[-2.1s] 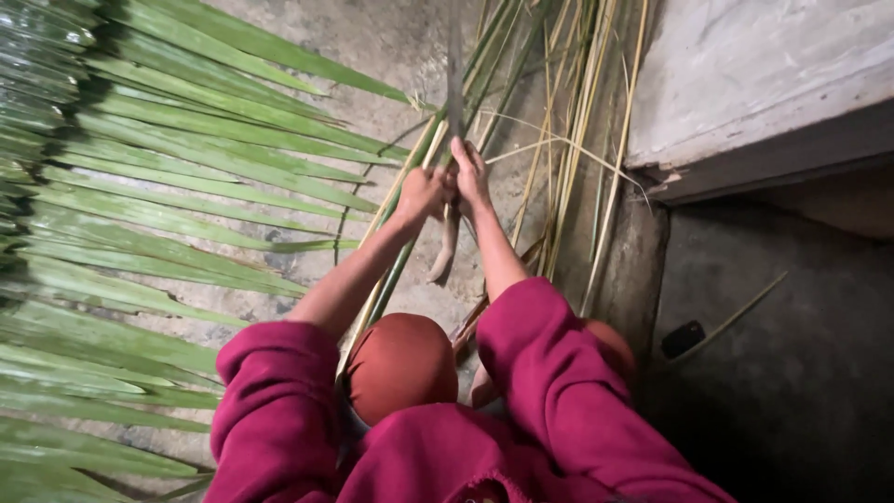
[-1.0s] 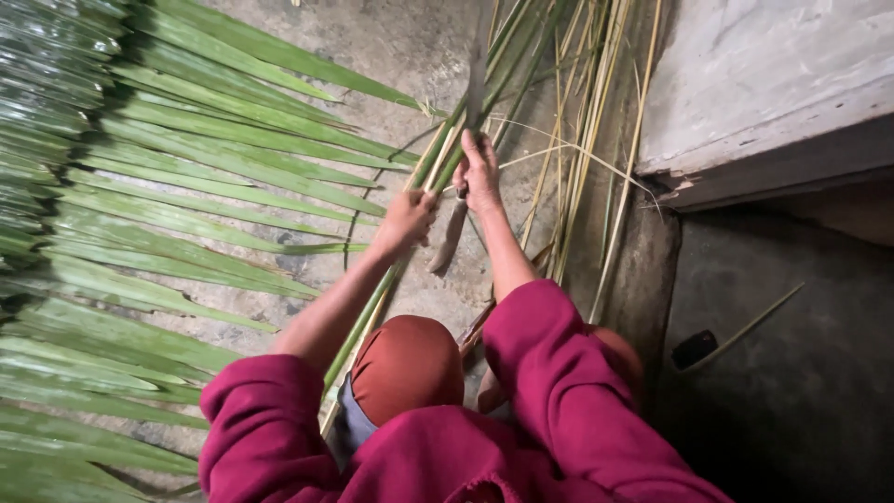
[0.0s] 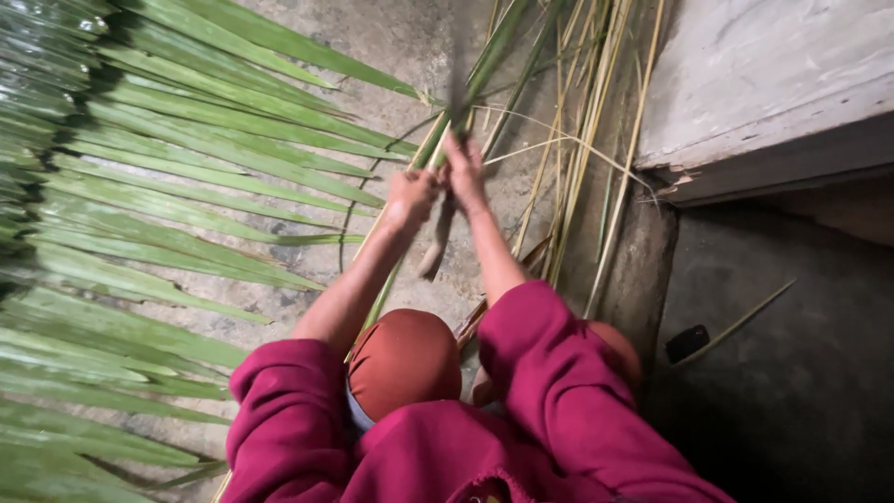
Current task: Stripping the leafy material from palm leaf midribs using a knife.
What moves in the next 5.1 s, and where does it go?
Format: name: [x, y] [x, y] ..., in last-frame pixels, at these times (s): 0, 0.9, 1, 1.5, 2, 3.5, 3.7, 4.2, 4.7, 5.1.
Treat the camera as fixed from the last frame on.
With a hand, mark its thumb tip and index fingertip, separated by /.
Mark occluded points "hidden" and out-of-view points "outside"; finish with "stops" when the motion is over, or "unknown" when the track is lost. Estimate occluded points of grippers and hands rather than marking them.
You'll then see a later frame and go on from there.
long knife with wooden handle: [455, 123] [454, 122] [453, 122] [470, 116] [471, 115] [469, 120] [453, 124] [471, 117] [469, 121] [488, 113]
green palm leaf stalk: [439, 151] [437, 147] [435, 151] [448, 158] [442, 159] [446, 164] [442, 151] [448, 168] [467, 129] [480, 132]
left hand: [429, 172]/[436, 186] [432, 160]/[438, 179] [430, 164]/[435, 182] [431, 180]/[434, 198] [419, 193]/[424, 212] [428, 189]/[434, 205] [434, 165]/[440, 182] [425, 209]/[431, 231] [448, 164]/[453, 187] [447, 201]/[455, 224]
right hand: [453, 123]/[455, 133] [444, 136]/[447, 134] [445, 134]/[448, 137] [459, 120]/[461, 131] [457, 122]/[460, 133] [452, 128]/[457, 136] [439, 138]/[443, 136] [464, 125]/[466, 136] [459, 128]/[458, 141] [486, 117]/[485, 133]

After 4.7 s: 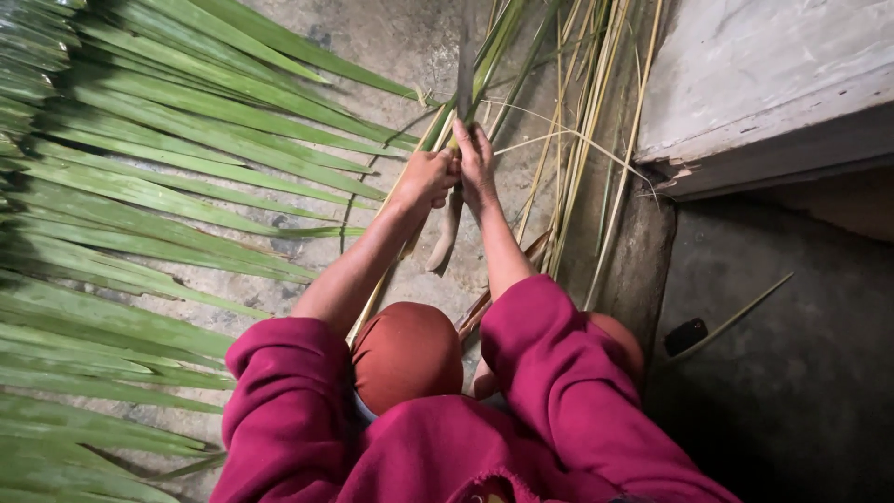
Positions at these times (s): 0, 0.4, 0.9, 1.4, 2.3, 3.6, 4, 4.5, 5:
long knife with wooden handle: [464, 115] [484, 106] [500, 104] [491, 111] [502, 129] [597, 117] [562, 145] [511, 138] [503, 82]
green palm leaf stalk: [462, 123] [476, 125] [505, 101] [510, 78] hidden hidden hidden hidden hidden
pale stripped midrib stick: hidden hidden hidden hidden [532, 33] [363, 162] [410, 155] stops
thin palm midrib strip: hidden hidden hidden hidden hidden [390, 144] [390, 144] [393, 138] [433, 106]
left hand: [443, 158]/[448, 182] [442, 196]/[450, 219] [466, 168]/[472, 193] [476, 146]/[484, 170] [511, 40]/[519, 54] [362, 183]/[352, 184] [369, 123]/[360, 121] [403, 120]/[397, 116] [457, 81]/[464, 87]
right hand: [454, 122]/[453, 134] [482, 110]/[480, 126] [506, 110]/[485, 130] [500, 119]/[483, 129] [521, 129]/[496, 159] [616, 114]/[583, 143] [533, 152]/[533, 181] [499, 140]/[492, 144] [486, 84]/[505, 102]

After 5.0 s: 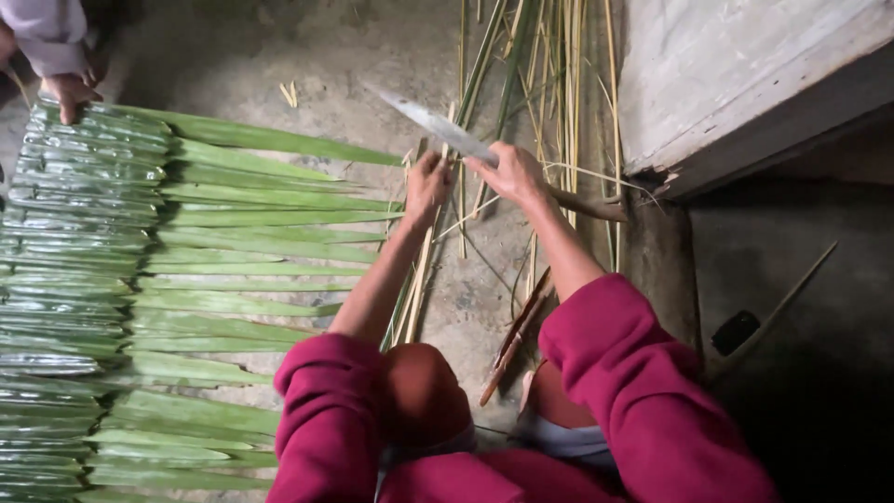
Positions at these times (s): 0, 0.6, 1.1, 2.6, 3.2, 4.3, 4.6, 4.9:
long knife with wooden handle: [483, 154] [476, 168] [481, 173] [481, 167] [475, 171] [477, 169] [479, 169] [500, 153]
thin palm midrib strip: [423, 189] [442, 198] [446, 202] [446, 202] [445, 204] [444, 202] [445, 200] [456, 216]
left hand: [443, 160]/[452, 162] [458, 171]/[466, 171] [457, 176]/[460, 186] [457, 176]/[465, 179] [459, 180]/[462, 180] [451, 166]/[461, 183] [448, 165]/[462, 182] [460, 179]/[472, 192]
right hand: [466, 160]/[491, 169] [469, 174]/[496, 182] [468, 180]/[498, 182] [471, 173]/[500, 179] [464, 179]/[492, 185] [462, 174]/[487, 178] [461, 171]/[487, 177] [481, 154]/[501, 169]

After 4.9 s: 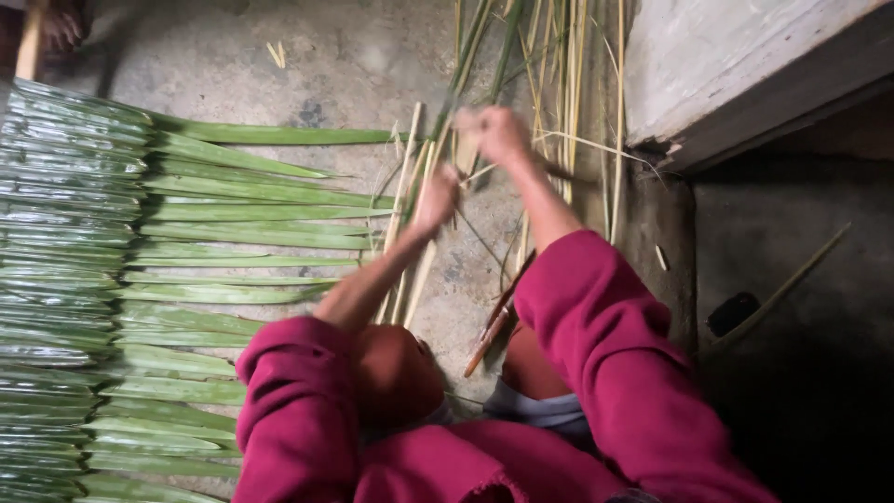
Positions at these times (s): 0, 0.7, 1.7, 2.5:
long knife with wooden handle: [482, 129] [462, 123] [450, 147] [456, 141]
thin palm midrib strip: [439, 196] [421, 173] stops
left hand: [441, 158]/[455, 171] [428, 145]/[439, 142] [428, 149]/[447, 165] [423, 137]/[447, 160]
right hand: [462, 130]/[484, 145] [449, 128]/[478, 142] [439, 156]/[468, 156] [442, 146]/[466, 152]

